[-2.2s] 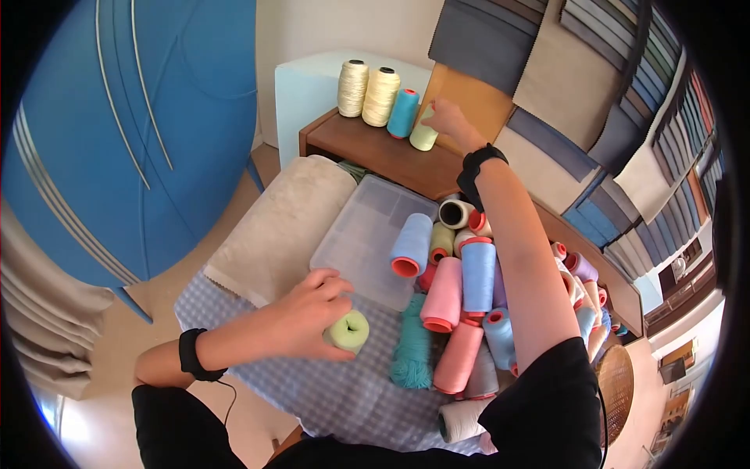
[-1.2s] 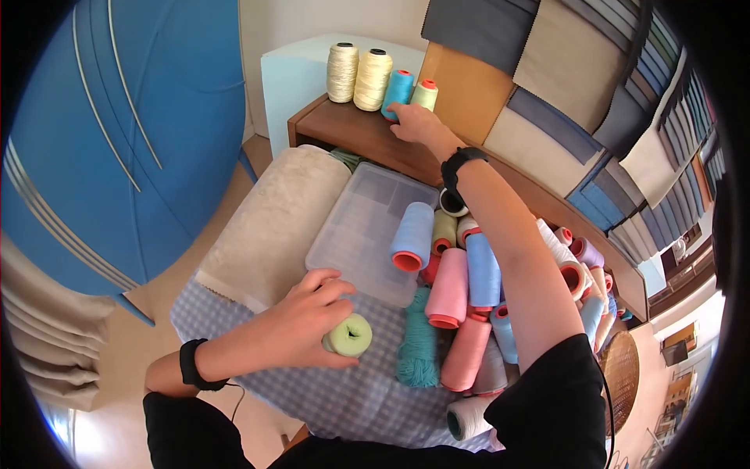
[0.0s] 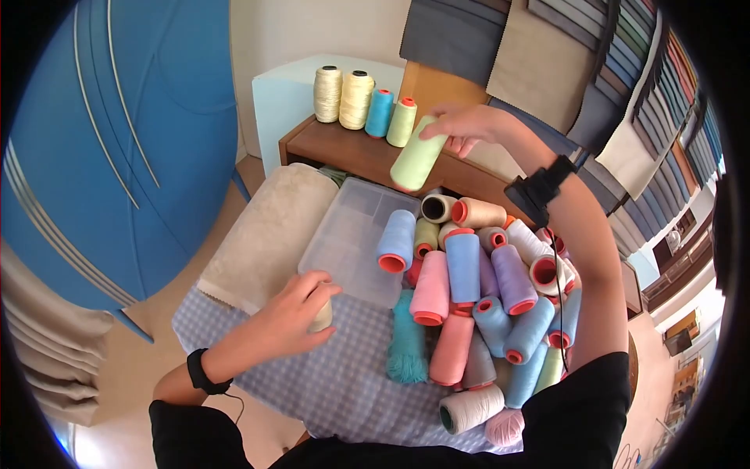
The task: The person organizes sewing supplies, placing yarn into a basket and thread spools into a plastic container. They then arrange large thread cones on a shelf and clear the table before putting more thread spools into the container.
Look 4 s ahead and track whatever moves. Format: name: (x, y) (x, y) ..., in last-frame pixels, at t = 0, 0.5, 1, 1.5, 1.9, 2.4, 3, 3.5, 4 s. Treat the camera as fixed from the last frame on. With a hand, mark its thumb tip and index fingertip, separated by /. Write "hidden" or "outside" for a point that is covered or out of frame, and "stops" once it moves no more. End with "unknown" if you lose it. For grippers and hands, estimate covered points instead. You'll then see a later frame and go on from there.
tall light green thread cone: (418, 154) (429, 128) stops
pale yellow thread cone: (320, 315) (323, 312) (322, 309) (400, 177) (461, 143) (453, 141) stops
periwinkle blue thread cone: (396, 240) (396, 240) (396, 240) (396, 240) (396, 240) (403, 235) (417, 214) (480, 151) (475, 150)
left hand: (330, 329)/(339, 292) (320, 320)/(340, 291) (315, 320)/(330, 286) (379, 230)/(352, 162) (390, 296)/(400, 255) (404, 275)/(414, 245) (404, 220)/(410, 205) (439, 227)/(438, 185) (442, 223)/(444, 191)
right hand: (422, 138)/(430, 132) (431, 118)/(436, 103) (427, 105)/(437, 92) (388, 201)/(394, 179) (452, 141)/(465, 136) (449, 134)/(456, 135) (425, 186)/(432, 194) (480, 146)/(487, 134) (476, 144)/(485, 138)

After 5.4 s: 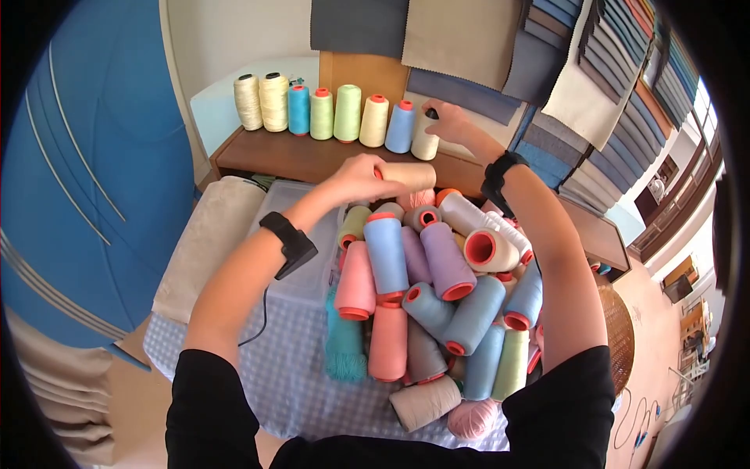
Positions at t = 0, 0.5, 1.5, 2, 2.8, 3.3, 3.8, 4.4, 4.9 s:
peach thread cone: (405, 176) (431, 150) (452, 140) (454, 140) (469, 142) stops
light blue thread cone: (386, 253) (386, 253) (388, 249) (401, 173) (481, 153) (481, 150) (499, 156) stops
white thread cone: hidden hidden hidden (392, 224) (394, 218) (389, 219) (445, 174) (504, 160) (523, 171)
yellow-green thread cone: (354, 226) (354, 226) (354, 226) (354, 226) (354, 226) (354, 226) (354, 226) (370, 223) (405, 183)
left hand: (401, 191)/(385, 179) (422, 168)/(409, 161) (414, 228)/(383, 218) (397, 152)/(379, 159) (397, 228)/(387, 205) (397, 221)/(384, 186) (437, 147)/(414, 105) (374, 242)/(349, 224) (412, 174)/(395, 156)
right hand: (423, 131)/(424, 108) (434, 132)/(436, 133) (454, 136)/(457, 115) (455, 116)/(471, 103) (477, 150)/(483, 126) (483, 141)/(493, 129) (429, 188)/(427, 153) (493, 160)/(510, 142) (480, 161)/(491, 153)

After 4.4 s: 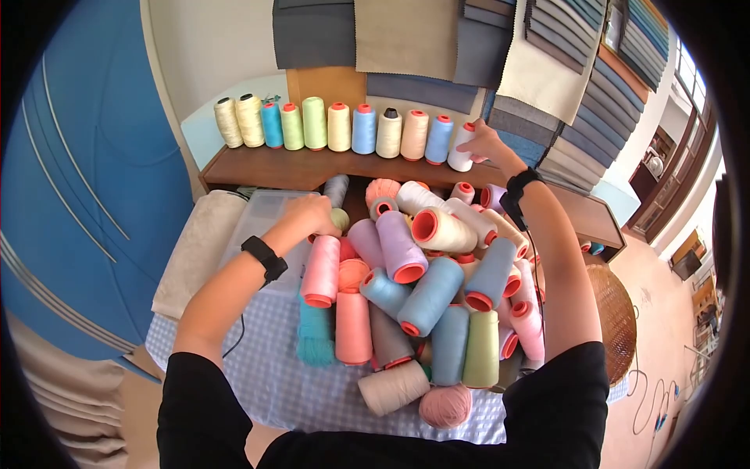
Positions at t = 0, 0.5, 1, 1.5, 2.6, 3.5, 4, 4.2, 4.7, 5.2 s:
yellow-green thread cone: (335, 219) (353, 177) (484, 141) (485, 151) (492, 156) stops
white thread cone: (420, 198) (420, 198) (420, 198) (425, 200) (507, 159) stops
large cream thread cone: (444, 231) (444, 231) (444, 231) (444, 231) (450, 233) (479, 139) (498, 134) (494, 190) (515, 160) (524, 167)
left hand: (339, 236)/(317, 222) (360, 168)/(345, 155) (403, 182)/(391, 160) (413, 222)/(419, 189) (447, 254)/(444, 209) (479, 160)/(457, 123) (494, 173)/(494, 177) (481, 167)/(478, 168) (500, 217)/(498, 224) (438, 224)/(441, 219)
right hand: (455, 149)/(473, 129) (428, 149)/(443, 141) (471, 148)/(487, 143) (480, 150)/(490, 151) (504, 156)/(513, 138) (512, 123)/(494, 127) (525, 124)/(518, 118) (514, 169)/(507, 158) (542, 136)/(534, 137) (526, 154)/(527, 140)

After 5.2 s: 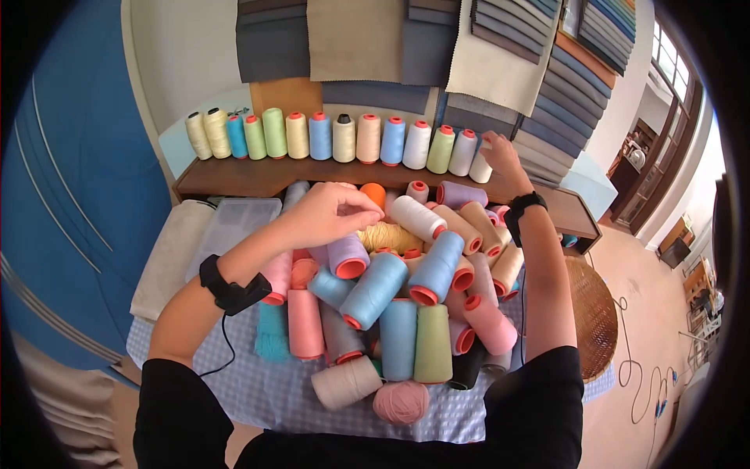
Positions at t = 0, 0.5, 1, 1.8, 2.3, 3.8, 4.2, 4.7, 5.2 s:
lavender thread cone: (347, 254) (347, 249) (337, 244) (511, 174) (503, 163) stops
white thread cone: (417, 218) (417, 218) (417, 218) (417, 218) (417, 218) (521, 172) stops
peach thread cone: (479, 224) (479, 224) (479, 224) (479, 224) (479, 224) (479, 224) (479, 224) (484, 225) (545, 188)
left hand: (371, 218)/(377, 213) (354, 250)/(360, 221) (331, 255)/(353, 229) (342, 250)/(359, 226) (332, 258)/(344, 233) (322, 275)/(334, 244) (326, 275)/(341, 246) (327, 297)/(343, 268) (323, 298)/(339, 271)
right hand: (483, 149)/(485, 135) (487, 152)/(487, 134) (481, 166)/(493, 172) (506, 165)/(519, 151) (501, 164)/(510, 163) (519, 169)/(531, 156) (522, 185)/(528, 174) (472, 233)/(478, 208) (542, 182)/(552, 169)

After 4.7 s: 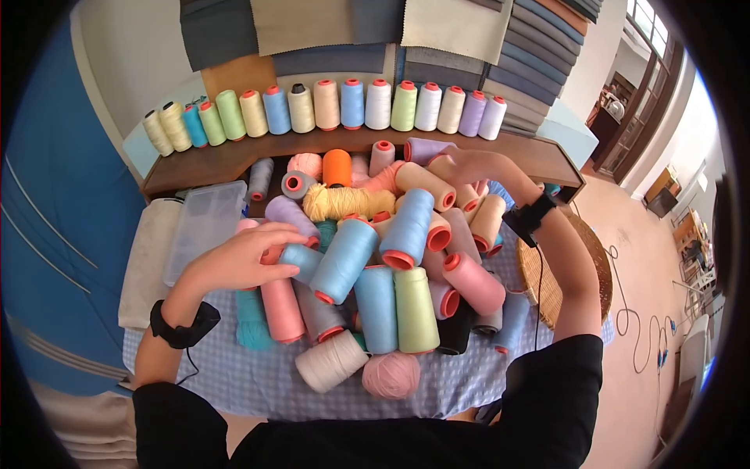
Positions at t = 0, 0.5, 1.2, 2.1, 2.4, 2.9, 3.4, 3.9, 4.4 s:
peach thread cone: (457, 179) (520, 137) (510, 123) stops
lavender thread cone: (429, 150) (429, 150) (429, 150) (438, 145) (519, 136) (529, 131) stops
peach thread cone: (425, 185) (425, 185) (425, 185) (425, 185) (425, 185) (425, 185) (425, 185) (427, 182) (545, 146)
right hand: (444, 188)/(449, 162) (516, 131)/(526, 117) (504, 127)/(519, 121) (459, 160)/(456, 140) (519, 126)/(524, 119) (519, 136)/(529, 140) (516, 136)/(522, 144) (438, 186)/(437, 164) (545, 130)/(549, 122)

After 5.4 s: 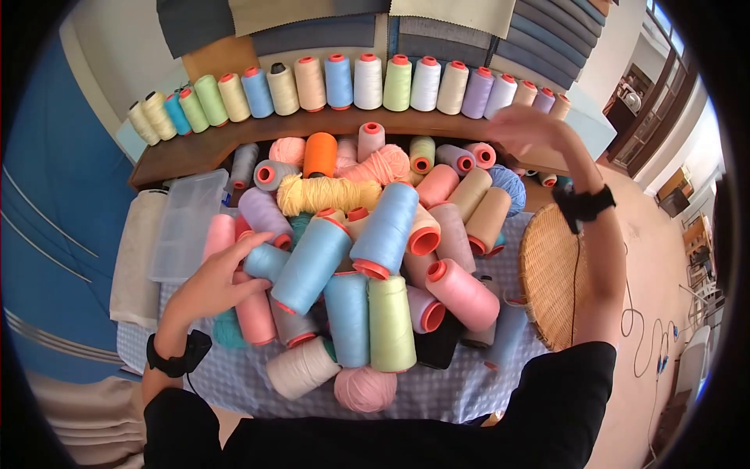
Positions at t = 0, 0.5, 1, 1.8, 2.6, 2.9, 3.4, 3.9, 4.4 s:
light blue thread cone: (384, 230) (440, 180) (578, 137) (569, 121) stops
sky blue thread cone: (311, 263) (311, 263) (311, 263) (311, 263) (307, 275) (338, 217) (604, 130) (584, 130) (583, 125)
right hand: (489, 135)/(495, 139) (464, 195)/(444, 161) (575, 127)/(585, 128) (564, 131)/(566, 138) (343, 266)/(299, 237) (384, 214)/(352, 174) (591, 128)/(603, 138) (575, 137)/(588, 143) (567, 138)/(571, 141)

